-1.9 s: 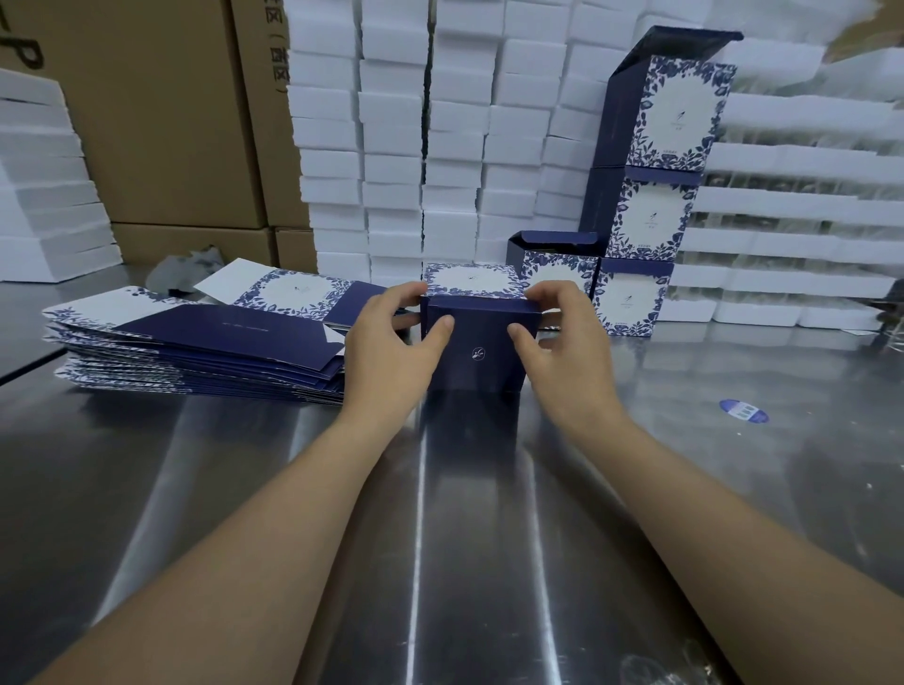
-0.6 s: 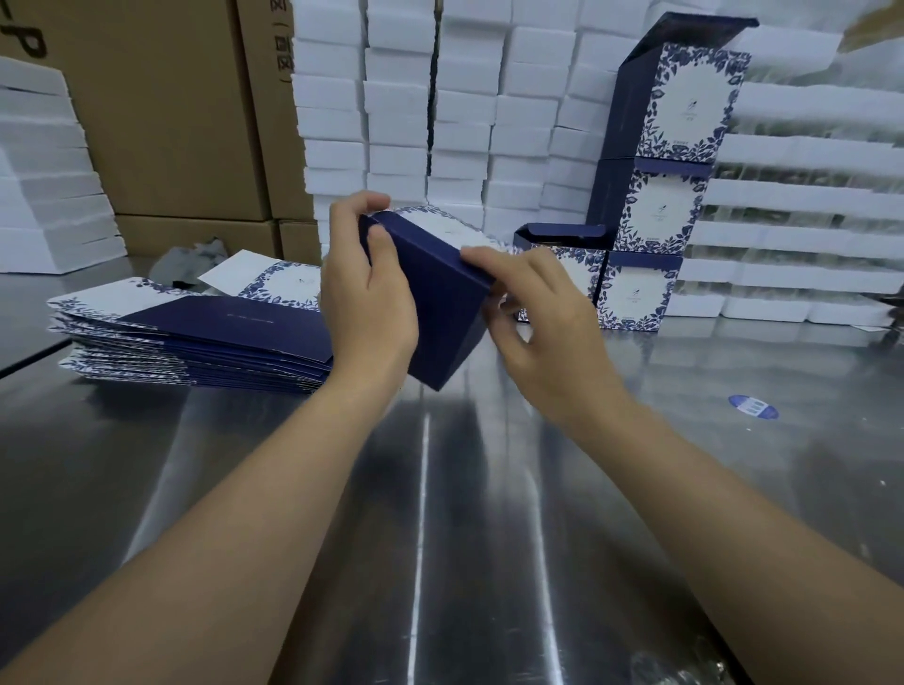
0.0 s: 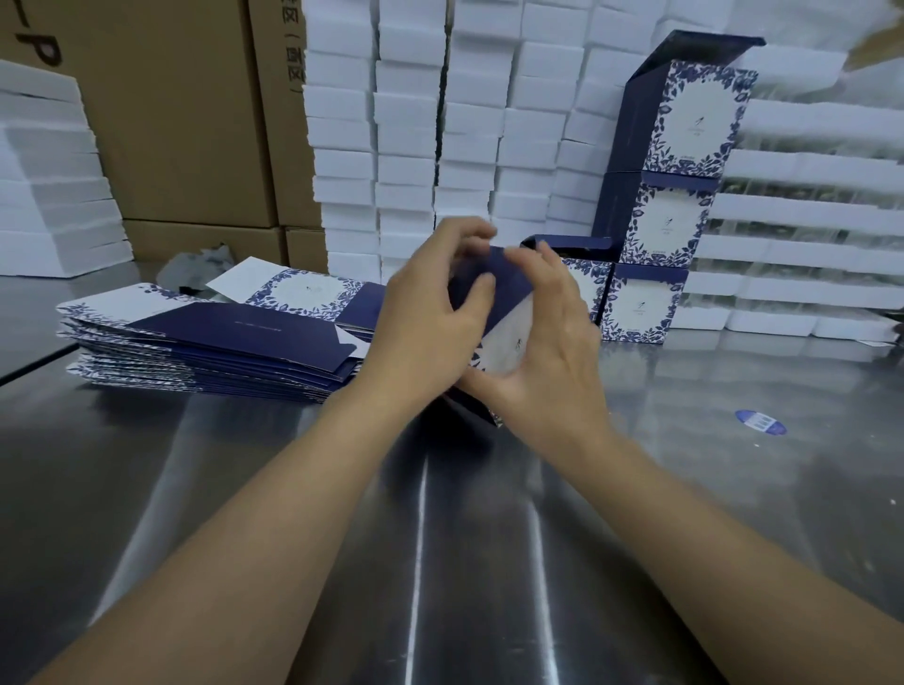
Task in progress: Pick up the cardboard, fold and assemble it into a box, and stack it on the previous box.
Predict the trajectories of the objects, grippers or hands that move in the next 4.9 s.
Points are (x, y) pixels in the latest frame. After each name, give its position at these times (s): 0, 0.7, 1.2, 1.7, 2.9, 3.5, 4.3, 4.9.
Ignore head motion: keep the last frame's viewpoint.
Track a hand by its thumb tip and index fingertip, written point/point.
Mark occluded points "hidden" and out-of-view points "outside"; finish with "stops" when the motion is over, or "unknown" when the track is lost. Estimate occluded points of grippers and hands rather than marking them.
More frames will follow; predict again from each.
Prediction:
assembled navy floral box: (492, 325) (487, 343) (491, 342) (491, 342) (579, 202) (587, 211) (580, 200) (580, 200)
left hand: (481, 281)/(491, 243) (504, 348)/(467, 288) (498, 352)/(450, 284) (496, 361)/(456, 278) (583, 207)/(549, 153) (585, 207)/(555, 158) (506, 341)/(529, 335) (541, 338)/(559, 336)
right hand: (449, 354)/(511, 253) (529, 330)/(541, 297) (544, 328)/(558, 291) (543, 330)/(542, 290) (551, 352)/(553, 323) (546, 358)/(552, 327) (561, 370)/(558, 345) (561, 366)/(549, 354)

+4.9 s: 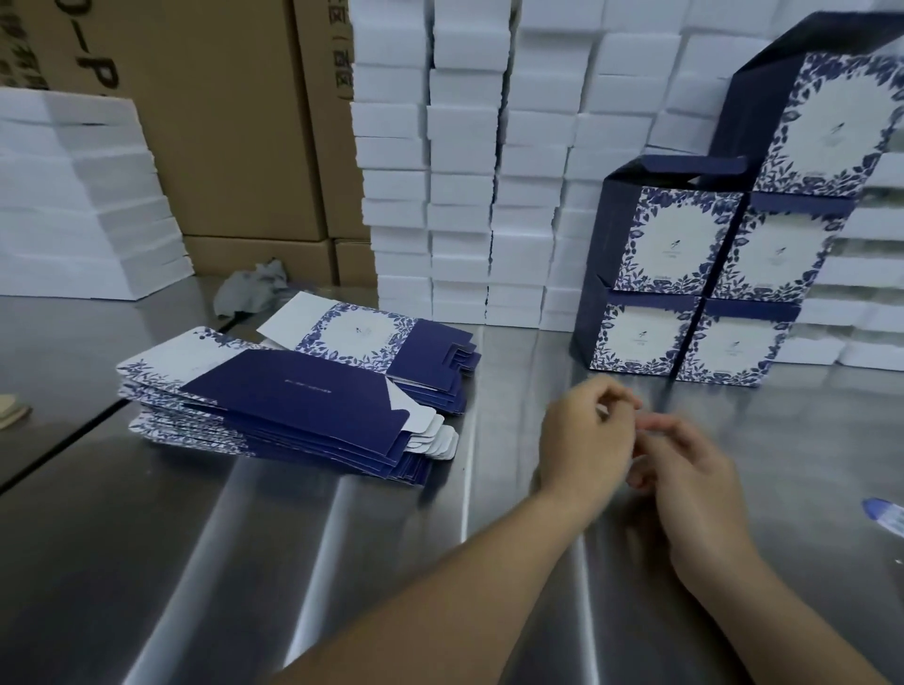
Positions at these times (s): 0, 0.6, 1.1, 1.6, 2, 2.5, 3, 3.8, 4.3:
navy floral carton with open flaps: (322, 367) (315, 359) (353, 341) (474, 371) (480, 386) (504, 400) (533, 340) (582, 367) (602, 377)
flat navy floral cardboard blank: hidden hidden hidden (319, 346) (291, 383) (378, 426) stops
left hand: (618, 411)/(641, 410) (429, 398)/(416, 406) (445, 369)/(442, 379) (564, 478)/(542, 485) (562, 502)/(540, 504) (587, 531)/(560, 531) (500, 436)/(506, 332) (533, 527)/(572, 380) (581, 472)/(552, 366)
right hand: (640, 441)/(627, 427) (612, 451)/(601, 456) (582, 457)/(576, 459) (616, 422)/(675, 355) (621, 434)/(708, 351) (633, 461)/(650, 370) (681, 407)/(637, 378) (696, 395)/(593, 404) (710, 448)/(647, 397)

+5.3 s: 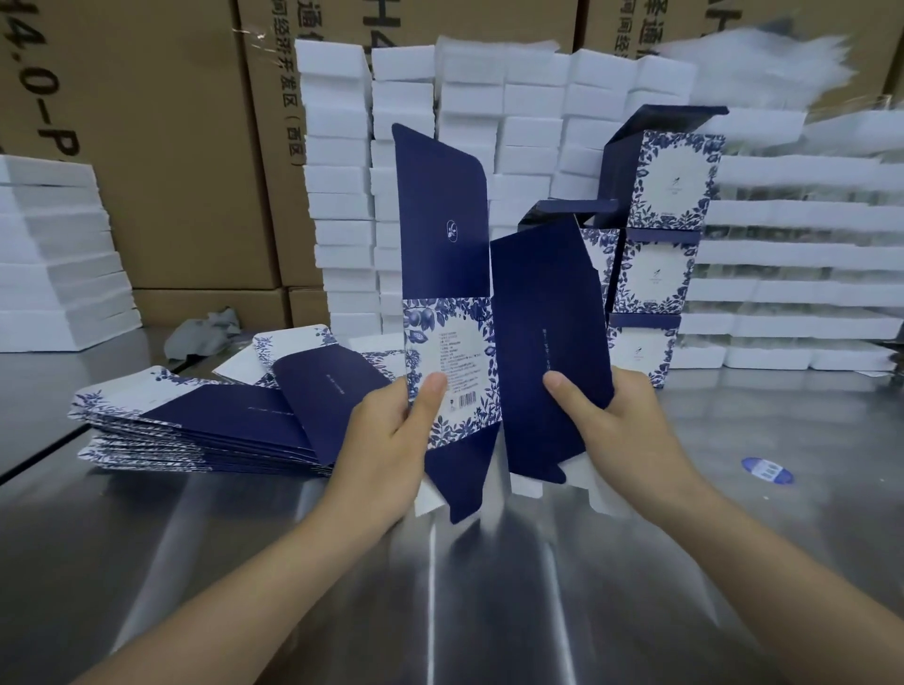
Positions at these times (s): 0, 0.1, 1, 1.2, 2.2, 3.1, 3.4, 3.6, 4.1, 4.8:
navy floral carton with open flaps: (497, 360) (498, 356) (478, 350) (491, 354) (484, 377) (497, 377) (484, 380) (491, 377) (543, 370) (524, 337)
left hand: (443, 374)/(403, 426) (426, 359)/(414, 417) (386, 334)/(420, 336) (440, 360)/(430, 300) (389, 350)/(419, 365) (466, 399)/(442, 346) (445, 380)/(418, 339) (451, 386)/(426, 342) (484, 417)/(488, 365) (487, 415)/(495, 464)
right hand: (554, 373)/(541, 386) (561, 369)/(547, 370) (555, 363)/(578, 329) (563, 365)/(539, 360) (576, 355)/(561, 365) (611, 344)/(592, 328) (538, 399)/(596, 297) (529, 393)/(592, 306) (556, 366)/(532, 426) (542, 387)/(544, 420)

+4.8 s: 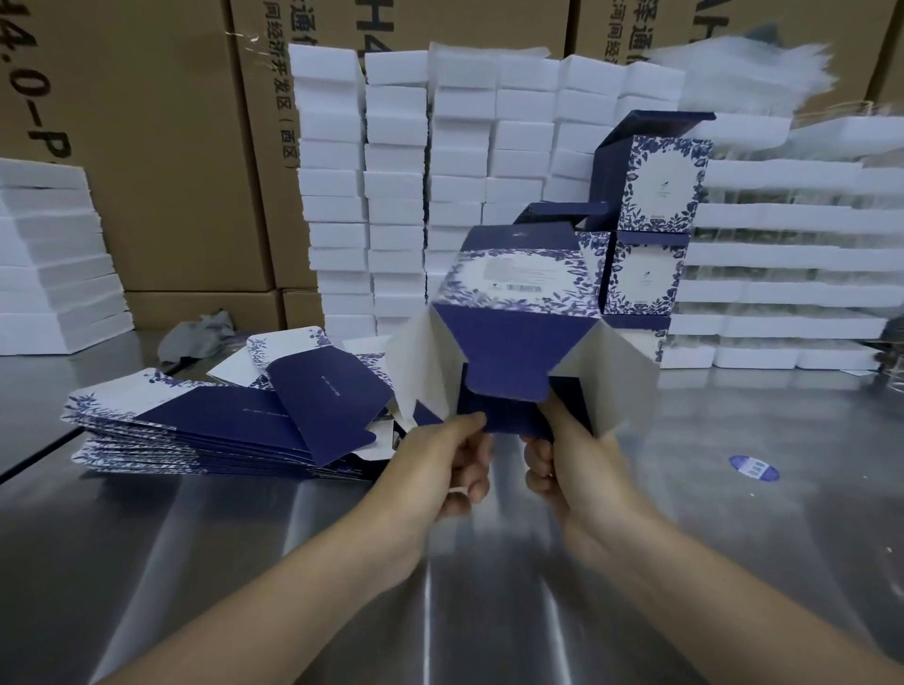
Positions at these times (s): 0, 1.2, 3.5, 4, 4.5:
navy floral carton with open flaps: (516, 339) (482, 341) (551, 343) (443, 332) (477, 328)
left hand: (480, 416)/(487, 465) (468, 409)/(457, 465) (493, 445)/(463, 459) (454, 406)/(467, 414) (436, 404)/(426, 451)
right hand: (533, 388)/(535, 421) (474, 424)/(477, 457) unknown

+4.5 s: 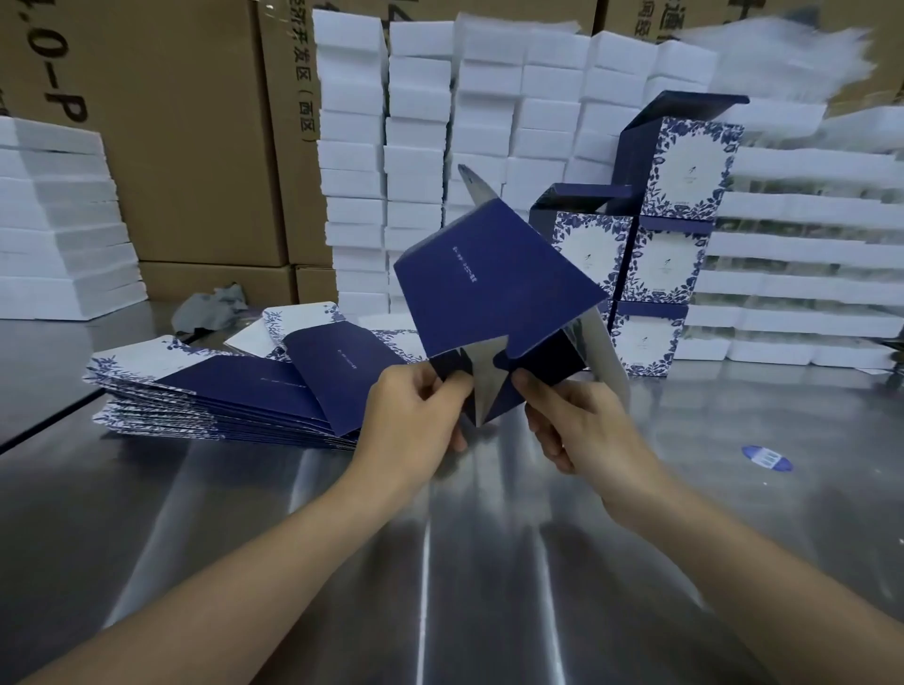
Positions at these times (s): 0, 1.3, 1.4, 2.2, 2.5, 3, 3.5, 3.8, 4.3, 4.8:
navy floral carton with open flaps: (501, 304) (527, 312) (537, 319) (544, 335) (545, 334) (499, 332) (521, 325) (524, 327) (548, 333) (536, 328)
left hand: (457, 378)/(445, 424) (484, 398)/(484, 423) (488, 400)/(489, 426) (499, 404)/(490, 435) (482, 402)/(486, 429) (486, 398)/(492, 426) (506, 407)/(513, 435) (496, 391)/(493, 433) (478, 397)/(476, 423) (477, 396)/(481, 424)
right hand: (519, 365)/(542, 430) (518, 373)/(525, 427) (499, 392)/(511, 436) (521, 407)/(527, 434) (513, 399)/(520, 432) (520, 397)/(530, 428) (510, 402)/(526, 440) (524, 393)/(543, 427) (562, 387)/(581, 415) (531, 384)/(543, 421)

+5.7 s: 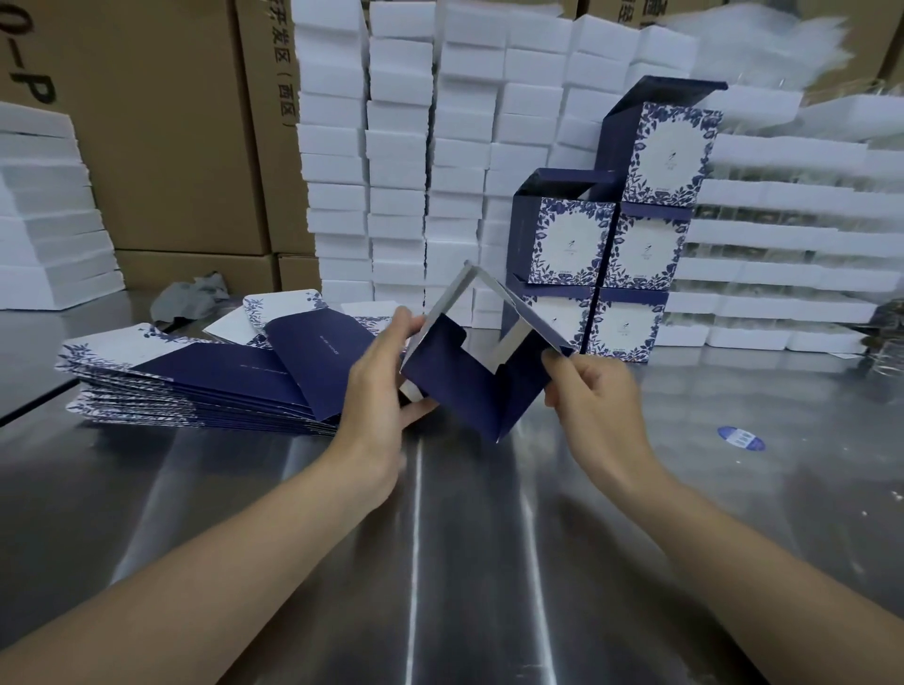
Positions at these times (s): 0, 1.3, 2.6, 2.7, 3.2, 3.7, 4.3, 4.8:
navy floral carton with open flaps: (484, 353) (405, 278) (500, 299) (481, 303) (479, 312) (473, 295) (481, 300) (480, 311)
left hand: (405, 314)/(441, 321) (385, 338)/(386, 340) (457, 366)/(453, 415) (444, 365)/(437, 405) (463, 372)/(458, 420) (428, 365)/(434, 409) (430, 360)/(424, 406) (450, 376)/(444, 429)
right hand: (549, 348)/(553, 402) (478, 369)/(499, 404) (473, 378)/(487, 418) (479, 374)/(489, 408) (478, 383)/(486, 412) (493, 381)/(495, 406) (504, 377)/(506, 400) (486, 389)/(495, 410)

